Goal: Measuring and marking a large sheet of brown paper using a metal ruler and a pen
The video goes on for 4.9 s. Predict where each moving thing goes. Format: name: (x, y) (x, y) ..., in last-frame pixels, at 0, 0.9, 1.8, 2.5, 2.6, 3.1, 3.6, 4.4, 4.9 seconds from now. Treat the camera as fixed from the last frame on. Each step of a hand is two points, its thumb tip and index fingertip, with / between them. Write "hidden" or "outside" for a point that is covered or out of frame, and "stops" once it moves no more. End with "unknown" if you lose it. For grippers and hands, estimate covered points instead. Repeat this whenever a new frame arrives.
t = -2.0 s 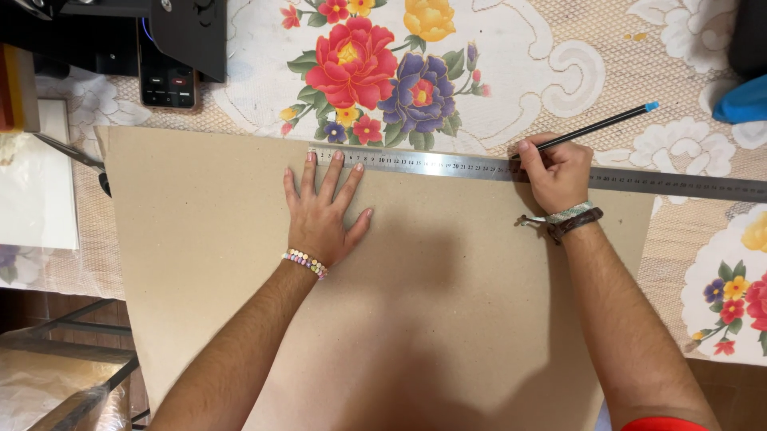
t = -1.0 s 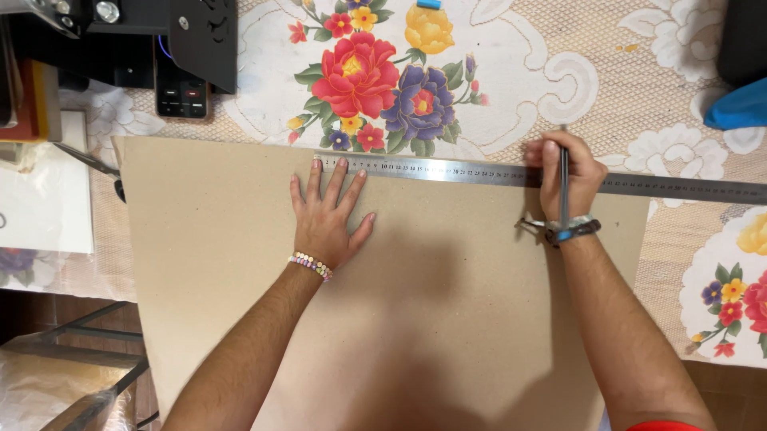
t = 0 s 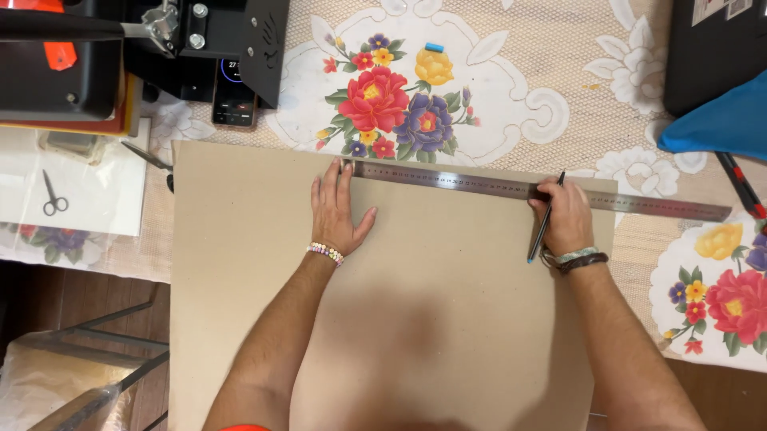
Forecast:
long metal ruler: (527, 190) (560, 178) (515, 225) (442, 247) stops
black pen with blue end: (545, 218) (600, 229) (537, 264) (463, 284) (462, 285) (464, 284) (464, 283) (465, 279) (463, 277)
large brown paper sheet: (389, 311) (417, 312) (478, 307) (472, 292) stops
left hand: (373, 209)/(348, 169) (211, 294)/(218, 303) (258, 277)/(253, 295) (316, 235)/(306, 211) (314, 234)/(305, 208) (313, 236)/(308, 208) (314, 236)/(309, 208) (325, 245)/(316, 208) (329, 249)/(327, 213)
right hand: (531, 196)/(542, 184) (603, 203)/(606, 200) (528, 239)/(528, 235) (455, 257)/(459, 257) (453, 258)/(457, 258) (454, 257)/(457, 257) stops

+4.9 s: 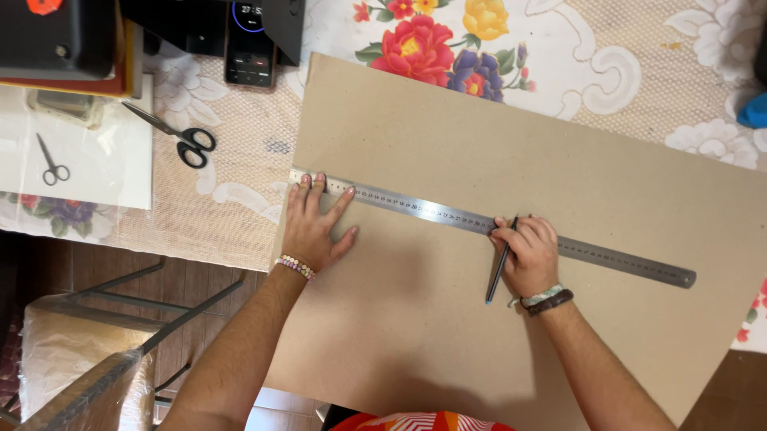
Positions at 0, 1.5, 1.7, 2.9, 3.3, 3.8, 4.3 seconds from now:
long metal ruler: (482, 225) (465, 220) (465, 218) (500, 233) (628, 267) (640, 276) (642, 276)
black pen with blue end: (501, 261) (519, 214) (517, 214) (520, 261) (642, 298) (648, 307) (654, 307)
left hand: (356, 229)/(354, 190) (354, 228)/(354, 190) (355, 228)/(354, 190) (354, 229)/(354, 196) (452, 270)/(457, 239) (465, 269)/(470, 234) (463, 269)/(472, 235)
right hand: (493, 236)/(495, 234) (475, 201)/(471, 209) (474, 201)/(470, 209) (507, 244)/(512, 240) (640, 282)/(639, 282) (644, 290)/(647, 284) (648, 289)/(655, 284)

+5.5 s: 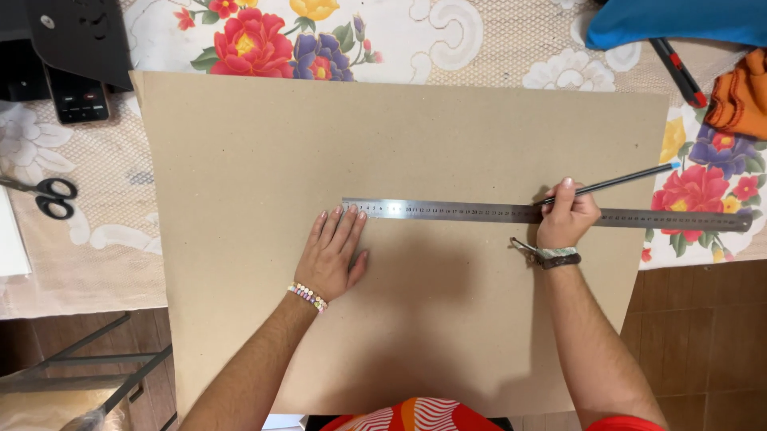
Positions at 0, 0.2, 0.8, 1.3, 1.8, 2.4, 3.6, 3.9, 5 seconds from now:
long metal ruler: (530, 214) (530, 215) (528, 215) (526, 214) (526, 214) (527, 214) (534, 206) (538, 206) (607, 151)
black pen with blue end: (606, 184) (605, 184) (592, 189) (587, 187) (584, 188) (583, 187) (551, 218) (544, 218) (617, 196)
large brown paper sheet: (398, 257) (398, 257) (398, 257) (398, 257) (398, 257) (398, 257) (413, 260) (420, 258) (379, 267)
left hand: (365, 255)/(365, 217) (366, 254)/(365, 218) (365, 255)/(364, 218) (365, 255)/(364, 218) (365, 255)/(363, 217) (364, 255)/(363, 218) (186, 286)/(158, 298) (195, 289)/(193, 311) (133, 327)/(125, 364)
right hand: (570, 178)/(548, 197) (566, 177)/(546, 196) (548, 177)/(539, 195) (542, 178)/(535, 196) (541, 179)/(535, 196) (540, 179)/(533, 196) (536, 216)/(543, 200) (539, 214)/(541, 196) (605, 177)/(614, 174)

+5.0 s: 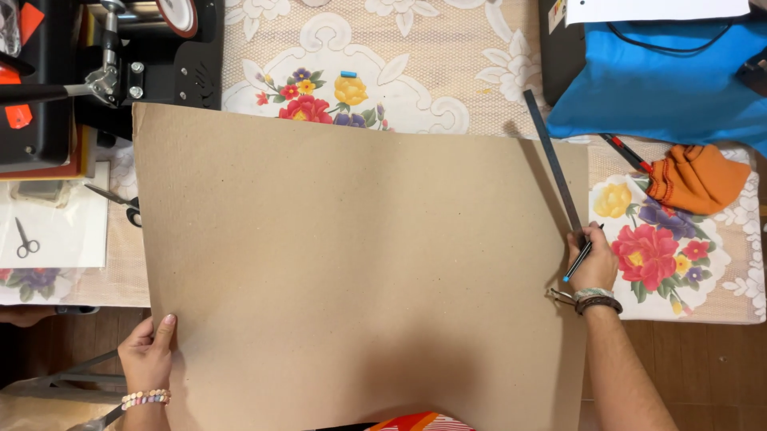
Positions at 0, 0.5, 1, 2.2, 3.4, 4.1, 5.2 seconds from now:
long metal ruler: (572, 215) (595, 200) hidden (430, 251) (366, 286) (375, 285) (371, 280)
black pen with blue end: (582, 254) (603, 255) (692, 244) (442, 266) (360, 305) (370, 305) (373, 302)
large brown paper sheet: (374, 285) (374, 286) (415, 247) (445, 231) (418, 227) stops
left hand: (172, 317)/(159, 347) (166, 324)/(156, 353) (183, 282)/(175, 310) (228, 228)/(235, 227) (258, 284)/(257, 261) stops
right hand: (571, 237)/(579, 235) (581, 235)/(594, 235) (659, 207)/(681, 215) (416, 263)/(432, 240) (344, 285)/(344, 280) (357, 285)/(356, 281) (360, 288)/(361, 283)

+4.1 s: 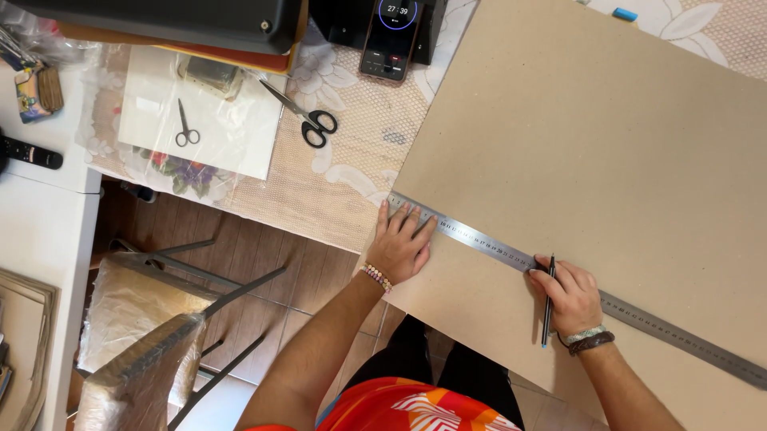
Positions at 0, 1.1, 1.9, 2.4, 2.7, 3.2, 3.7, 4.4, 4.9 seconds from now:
black pen with blue end: (548, 302) (547, 298) (625, 343) (623, 351) (622, 351) (621, 352) (615, 347) stops
right hand: (533, 275)/(534, 270) (535, 278)/(533, 272) (609, 311)/(613, 308) (611, 314)/(611, 318) (611, 314)/(611, 318) (608, 315)/(611, 316) stops

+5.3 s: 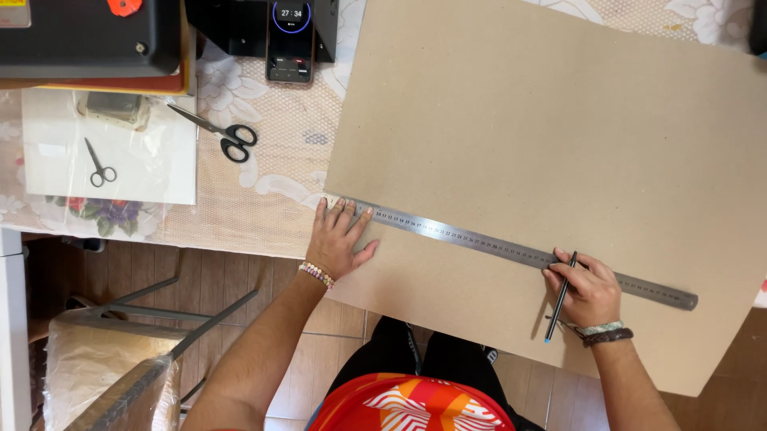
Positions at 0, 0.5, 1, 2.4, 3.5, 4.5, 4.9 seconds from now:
long metal ruler: (503, 249) (502, 247) (503, 247) (490, 242) (516, 253) (638, 298) (641, 301)
black pen with blue end: (560, 297) (559, 295) (557, 294) (530, 232) (509, 271) (649, 322) (654, 326)
left hand: (376, 241)/(371, 211) (375, 240)/(371, 211) (375, 239)/(370, 209) (374, 237)/(370, 207) (371, 239)/(376, 223) (482, 280)/(492, 256) (482, 279)/(492, 255)
right hand: (549, 269)/(550, 267) (547, 267)/(551, 267) (547, 267)/(550, 267) (494, 216)/(488, 227) (491, 256)/(498, 245) (632, 310)/(643, 307) (634, 311)/(648, 313)

